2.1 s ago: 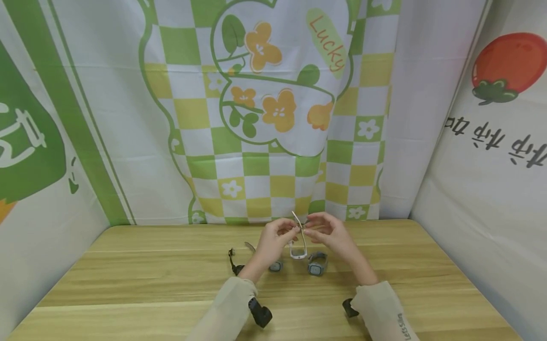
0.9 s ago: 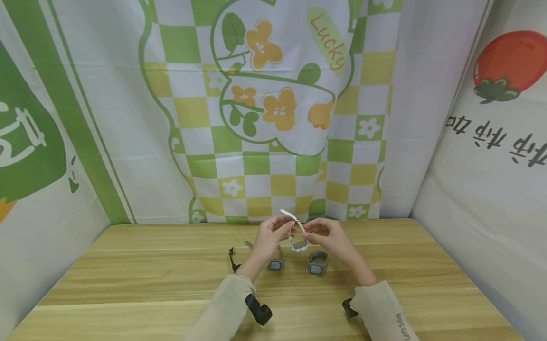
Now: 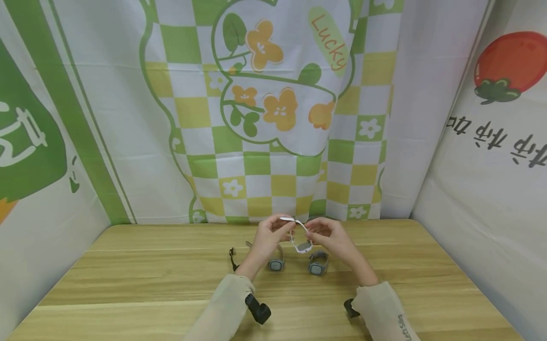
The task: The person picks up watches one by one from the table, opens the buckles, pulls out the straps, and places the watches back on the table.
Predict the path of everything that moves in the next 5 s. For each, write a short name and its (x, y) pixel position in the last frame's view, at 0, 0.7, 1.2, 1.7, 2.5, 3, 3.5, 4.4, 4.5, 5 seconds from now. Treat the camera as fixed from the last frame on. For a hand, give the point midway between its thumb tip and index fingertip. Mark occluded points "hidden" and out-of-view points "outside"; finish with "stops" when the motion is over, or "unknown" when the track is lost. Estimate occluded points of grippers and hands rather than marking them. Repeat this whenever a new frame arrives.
white digital watch: (303, 244) (305, 248) (305, 246) (306, 246) (305, 249) (304, 250) (304, 251) (302, 253) stops

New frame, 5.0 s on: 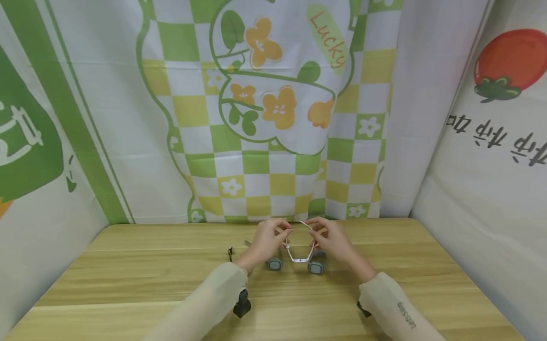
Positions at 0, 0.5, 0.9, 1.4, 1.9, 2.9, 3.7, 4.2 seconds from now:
right hand: (299, 226) (297, 230) (296, 232) (295, 232) (295, 235) (292, 238) (294, 239) (300, 240)

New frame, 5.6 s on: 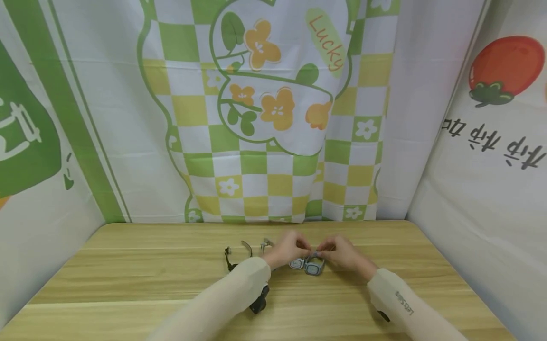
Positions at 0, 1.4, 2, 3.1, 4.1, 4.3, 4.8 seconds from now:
blue-gray digital watch: (315, 264) (319, 259) (320, 254) (322, 250) (323, 245) stops
left hand: (303, 250) (307, 246) (309, 242) stops
right hand: (309, 251) (312, 244) (314, 240) (317, 237) (319, 231) stops

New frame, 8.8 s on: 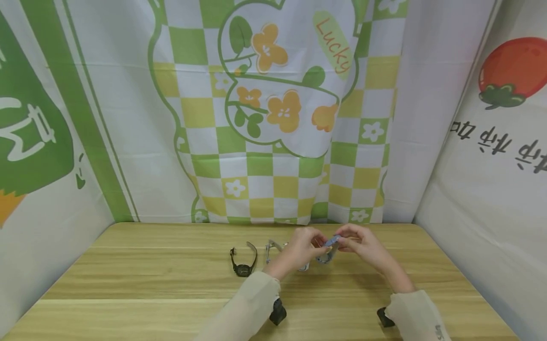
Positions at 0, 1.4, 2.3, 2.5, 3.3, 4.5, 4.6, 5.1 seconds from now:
right hand: (328, 236) (326, 238) (329, 237) (330, 236) (329, 235) (332, 223) stops

